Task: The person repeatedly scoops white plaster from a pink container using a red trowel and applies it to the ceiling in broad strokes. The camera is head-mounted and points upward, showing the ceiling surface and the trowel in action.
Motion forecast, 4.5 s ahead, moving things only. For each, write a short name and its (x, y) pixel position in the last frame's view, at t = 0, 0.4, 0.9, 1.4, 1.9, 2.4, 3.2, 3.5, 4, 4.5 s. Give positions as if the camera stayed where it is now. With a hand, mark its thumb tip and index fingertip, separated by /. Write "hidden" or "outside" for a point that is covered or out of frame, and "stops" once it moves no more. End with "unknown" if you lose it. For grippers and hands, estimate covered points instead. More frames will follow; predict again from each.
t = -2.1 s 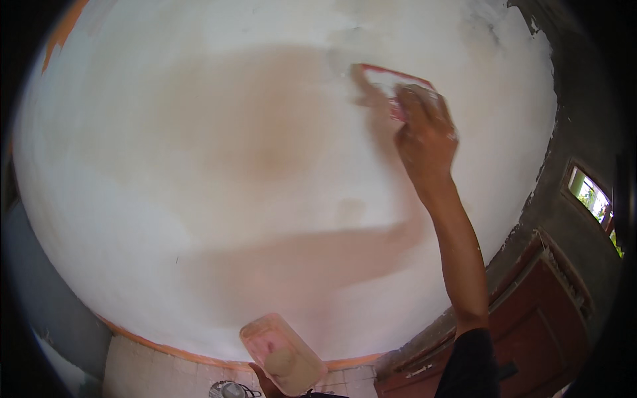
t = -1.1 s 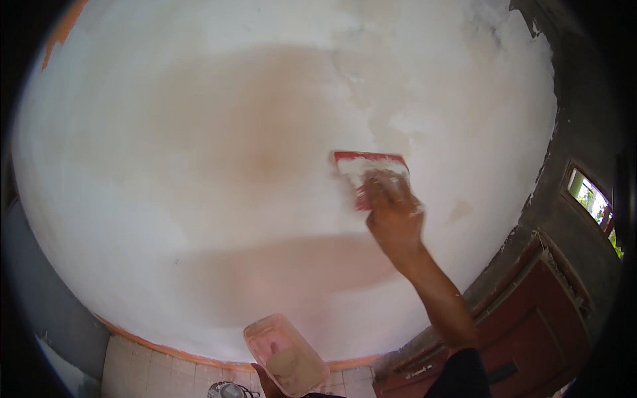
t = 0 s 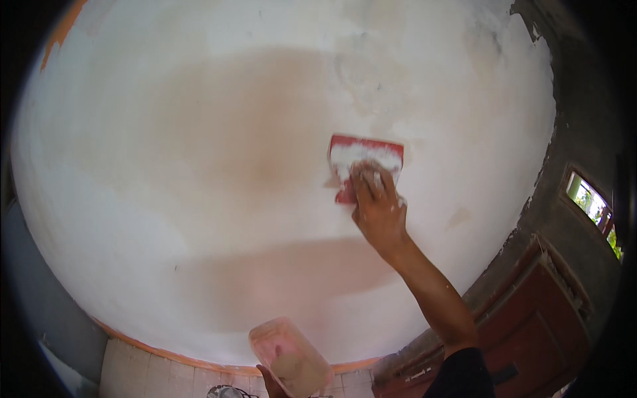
red plastic trowel: (364, 164) (389, 74) (407, 36) (399, 113) (362, 185) (352, 184) (381, 132) (378, 143) (423, 49) (399, 131)
pink plastic plaster container: hidden hidden hidden (282, 363) (285, 363) (283, 358) (282, 356) (289, 355) (294, 352) (288, 361)
right hand: (364, 192)/(358, 172) (392, 102)/(387, 84) (412, 74)/(403, 49) (410, 138)/(395, 110) (384, 204)/(367, 181) (362, 199)/(348, 184) (397, 169)/(382, 141) (377, 175)/(372, 150) (433, 86)/(422, 61) (410, 165)/(399, 140)

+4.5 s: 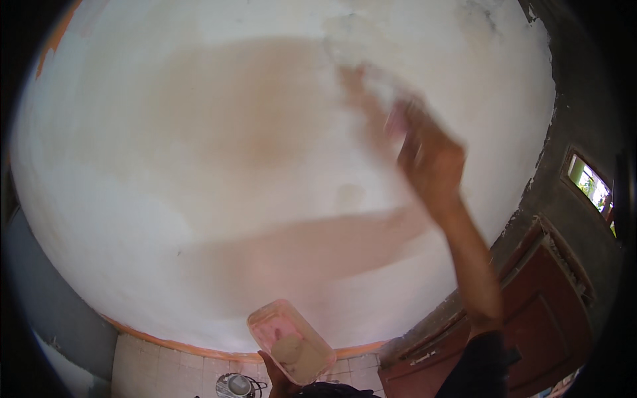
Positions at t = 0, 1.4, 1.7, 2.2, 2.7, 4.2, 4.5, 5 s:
red plastic trowel: (396, 101) (369, 333) (370, 330) (327, 352) (321, 357) (316, 362) (311, 360) (306, 359)
pink plastic plaster container: (292, 342) (300, 352) (310, 353) (314, 356) hidden (310, 364) stops
left hand: (256, 352)/(281, 332) (273, 360)/(287, 347) (277, 359)/(301, 346) (280, 359)/(308, 350) unknown
right hand: (409, 136)/(396, 110) (386, 324)/(383, 314) (384, 324)/(390, 313) (336, 350)/(344, 340) (330, 358)/(340, 340) (328, 367)/(337, 355) (323, 365)/(333, 352) (318, 362)/(328, 346)

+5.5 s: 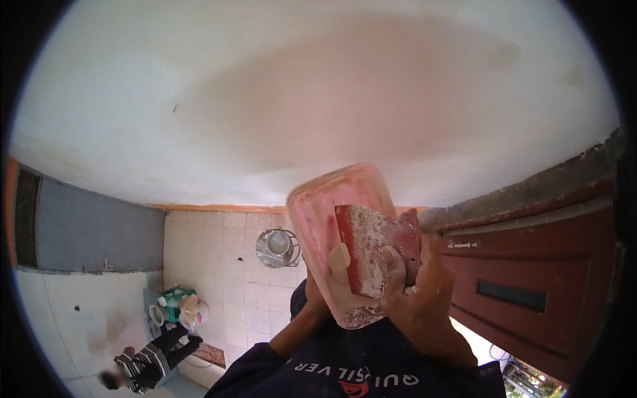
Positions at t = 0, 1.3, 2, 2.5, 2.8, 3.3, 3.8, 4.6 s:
red plastic trowel: (375, 249) (356, 252) (342, 251) (366, 253) (360, 251) (347, 255) (342, 252) (336, 250)
left hand: (322, 252)/(338, 235) (322, 255)/(332, 237) (327, 259)/(336, 248) (324, 257)/(334, 246) (321, 259)/(328, 243) stops
right hand: (388, 260)/(408, 238) (370, 259)/(385, 242) (357, 266)/(378, 241) (378, 263)/(400, 245) (374, 266)/(394, 246) (365, 269)/(385, 245) (360, 268)/(379, 241) (345, 259)/(363, 237)

